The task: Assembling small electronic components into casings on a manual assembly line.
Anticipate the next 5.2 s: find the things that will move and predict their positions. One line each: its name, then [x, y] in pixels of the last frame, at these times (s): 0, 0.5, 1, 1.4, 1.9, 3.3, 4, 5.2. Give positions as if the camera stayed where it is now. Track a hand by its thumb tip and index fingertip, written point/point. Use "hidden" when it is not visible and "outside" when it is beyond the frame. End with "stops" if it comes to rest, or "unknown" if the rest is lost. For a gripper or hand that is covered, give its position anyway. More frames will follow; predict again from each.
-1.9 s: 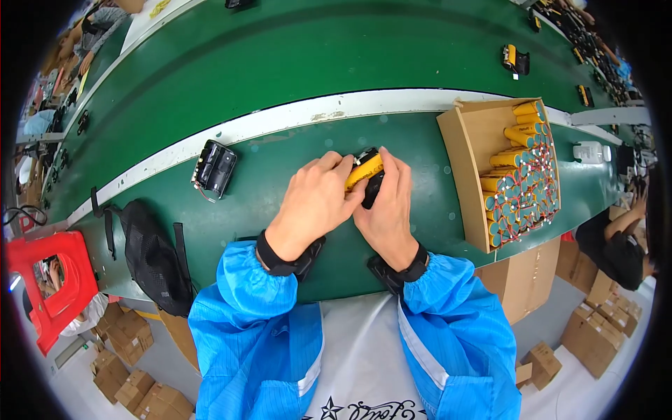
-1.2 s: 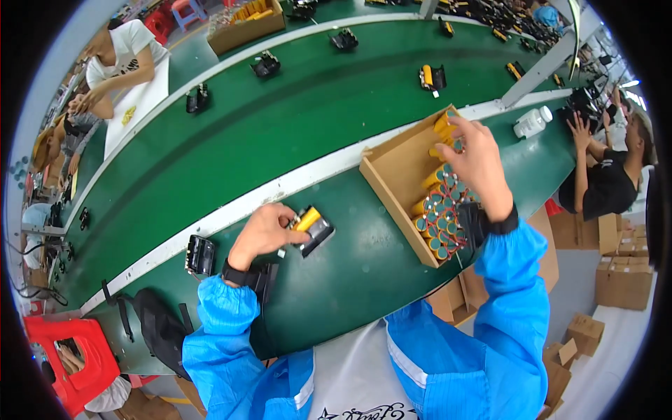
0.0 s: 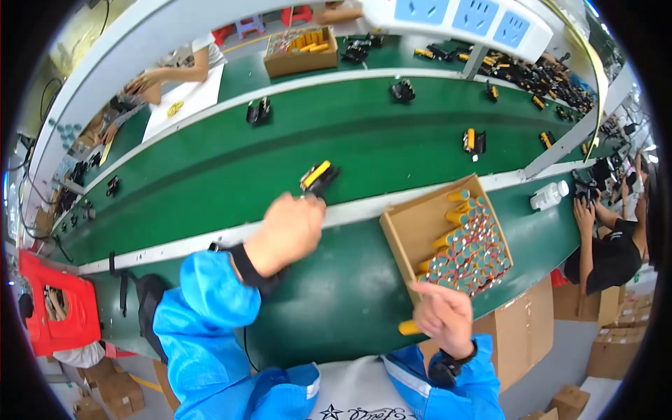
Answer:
black plastic casing: [318, 165] [310, 273] [316, 275] [319, 273] [323, 271] [329, 271] [323, 267] [314, 270]
yellow cylindrical battery: [411, 328] [379, 318] [354, 309] [337, 306] [349, 302] [365, 269] [339, 268] [319, 270]
left hand: [312, 220]/[310, 217] [348, 305]/[348, 297] [317, 273]/[315, 254] [313, 285]/[312, 253] [318, 283]/[313, 255] [325, 280]/[309, 256] [315, 292]/[308, 261] [290, 289]/[302, 263]
right hand: [438, 294]/[414, 286] [357, 304]/[354, 280] [340, 293]/[338, 295] [325, 273]/[327, 268] [323, 270]/[323, 266] [361, 284]/[356, 267] [326, 288]/[318, 276] [310, 285]/[318, 251]

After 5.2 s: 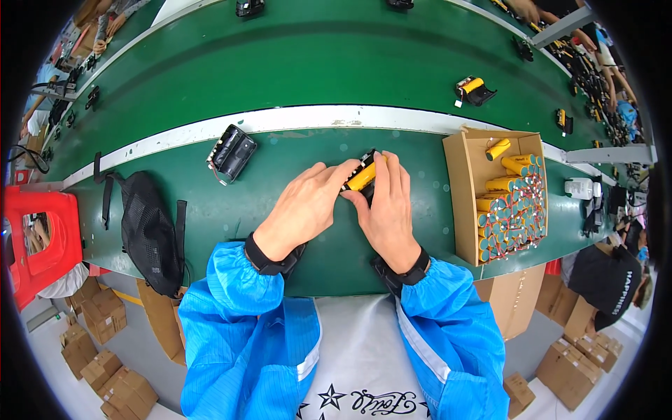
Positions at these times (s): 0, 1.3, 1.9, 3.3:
black plastic casing: [362, 176] [376, 167] [379, 173] [436, 72]
yellow cylindrical battery: [362, 177] [375, 169] [378, 175] [429, 66]
black plastic casing: [250, 6] [250, 6] [250, 6] [327, 25]
yellow cylindrical battery: [498, 149] [498, 149] [498, 149] [472, 264]
left hand: [329, 194]/[353, 164] [354, 179]/[341, 164] [362, 172]/[344, 162] [314, 36]/[310, 36]
right hand: [353, 193]/[377, 154] [348, 196]/[371, 156] [353, 196]/[381, 152] [488, 238]/[485, 227]

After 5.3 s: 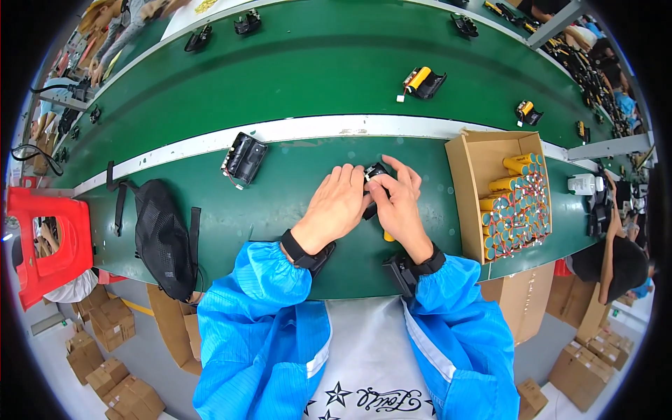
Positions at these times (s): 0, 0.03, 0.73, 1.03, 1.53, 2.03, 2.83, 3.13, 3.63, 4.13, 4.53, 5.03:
black plastic casing: [373, 184] [371, 184] [373, 177] [377, 175] [377, 179] [377, 175] [368, 178] [378, 176] [382, 171] [402, 189] [406, 66] [398, 63]
yellow cylindrical battery: [390, 234] [389, 235] [391, 228] [392, 215] [405, 186] [408, 179] [372, 178] [373, 178] [378, 173] [391, 176] [395, 58] [393, 59]
black plastic casing: [248, 22] [248, 22] [248, 22] [248, 22] [248, 22] [248, 22] [248, 22] [248, 22] [248, 22] [248, 22] [248, 22] [317, 15]
left hand: [368, 197]/[360, 170] [368, 197]/[360, 171] [365, 196]/[358, 177] [370, 194]/[357, 172] [372, 198]/[358, 176] [373, 197]/[357, 175] [343, 213]/[355, 190] [336, 205]/[352, 185] [358, 188]/[352, 170] [360, 189]/[346, 172] [383, 75]/[365, 77] [307, 33]/[307, 32]
right hand: [374, 187]/[370, 184] [373, 187]/[369, 185] [367, 186]/[366, 183] [390, 225]/[395, 209] [405, 199]/[410, 171] [391, 197]/[406, 172] [364, 200]/[367, 173] [359, 201]/[375, 162] [359, 204]/[373, 161] [523, 164]/[532, 153] [512, 157]/[523, 154] [499, 155]/[507, 150]

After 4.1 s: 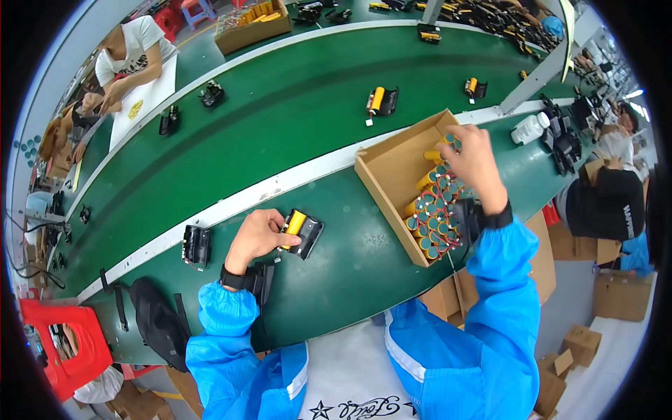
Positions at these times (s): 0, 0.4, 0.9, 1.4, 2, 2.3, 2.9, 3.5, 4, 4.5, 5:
black plastic casing: [302, 234] [279, 123] [272, 123] stops
yellow cylindrical battery: [294, 226] [269, 119] stops
black plastic casing: [212, 94] [212, 94] [220, 103] [277, 232] [256, 240] [257, 241] [277, 233] [277, 234] [281, 231] [284, 228] [278, 230]
yellow cylindrical battery: hidden hidden [412, 152] [412, 147] [292, 274] [287, 269] [293, 272] hidden hidden hidden [300, 244]
left hand: [295, 239]/[280, 228] [284, 129]/[272, 136] [216, 115]/[217, 113] [280, 248]/[271, 238] [268, 269]/[270, 255] [252, 238]/[239, 219] [274, 243]/[258, 224] [277, 244]/[260, 225] [276, 243]/[262, 229] [279, 242]/[265, 229] [276, 239]/[265, 220]
right hand: [438, 150]/[444, 133] [435, 145]/[445, 136] [420, 150]/[427, 141] [422, 153]/[419, 142] [283, 285]/[278, 266] [267, 249]/[267, 253] [281, 240]/[278, 244] [273, 229]/[275, 224] [275, 231]/[278, 229] [274, 227]/[277, 227] [302, 252]/[303, 236]

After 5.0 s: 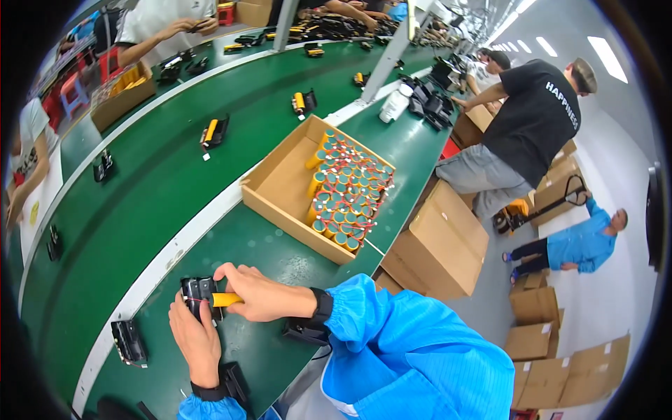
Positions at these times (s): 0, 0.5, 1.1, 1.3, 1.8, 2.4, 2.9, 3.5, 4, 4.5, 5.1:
black plastic casing: [200, 296] [201, 297] [187, 299] [189, 302] [182, 304] [178, 308] [189, 295] [211, 300] [176, 264] [173, 187] [173, 187]
yellow cylindrical battery: [226, 299] [222, 271] [201, 296] [188, 297] [173, 308] [171, 309] [194, 285] [201, 298] [164, 262] [167, 188] [167, 188]
black plastic casing: [54, 243] [54, 243] [54, 243] [54, 243] [54, 243] [54, 243] [54, 243] [54, 243] [54, 243] [54, 243] [96, 206]
yellow cylindrical battery: hidden hidden hidden hidden hidden hidden hidden hidden hidden [306, 212] [312, 174]
left hand: [201, 305]/[183, 291] [200, 306]/[180, 293] [200, 317]/[177, 296] [206, 321]/[185, 291] [197, 323]/[192, 305] [195, 312]/[178, 288] [187, 309]/[179, 296] [200, 302]/[190, 301] [187, 268]/[174, 277] [117, 196]/[111, 201] [90, 221]/[87, 218]
right hand: [231, 307]/[225, 291] [216, 289]/[207, 277] [194, 328]/[184, 312] [207, 314]/[196, 300] [204, 309]/[193, 284] [200, 315]/[187, 286] [199, 317]/[187, 287] [301, 192]/[292, 180] [313, 201]/[313, 186] [307, 191]/[317, 185] [312, 192]/[319, 163]

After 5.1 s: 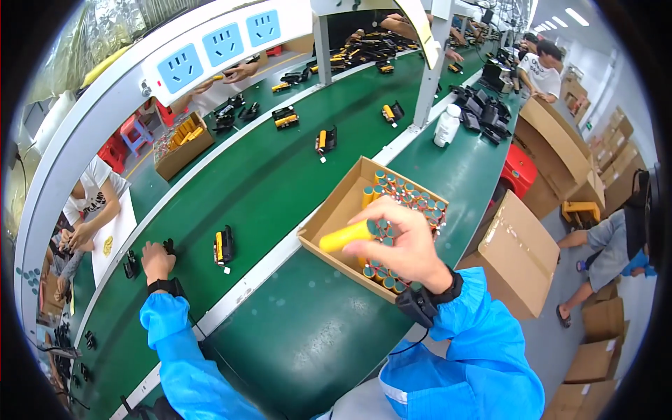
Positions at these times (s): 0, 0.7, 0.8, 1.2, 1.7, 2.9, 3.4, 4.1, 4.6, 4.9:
black plastic casing: [167, 249] [253, 312] [253, 312] [251, 323] [265, 310] [264, 319] [266, 318] [266, 311] [260, 308] [259, 311]
yellow cylindrical battery: [348, 235] [283, 346] [285, 344] [295, 338] [305, 331] hidden hidden hidden hidden hidden
left hand: [163, 256]/[161, 253] [234, 317]/[250, 325] [231, 318]/[248, 324] [250, 319]/[239, 304] [266, 317]/[246, 302] [254, 332]/[255, 328] [267, 326]/[249, 306] [268, 323]/[253, 308] [267, 329]/[256, 313] [267, 328]/[252, 309]
right hand: [348, 252]/[353, 225] [261, 344]/[252, 343] [261, 340]/[252, 342] [268, 323]/[264, 329] [278, 308]/[277, 310] [269, 303]/[270, 300] [269, 307]/[268, 304] [265, 311]/[264, 309] stops

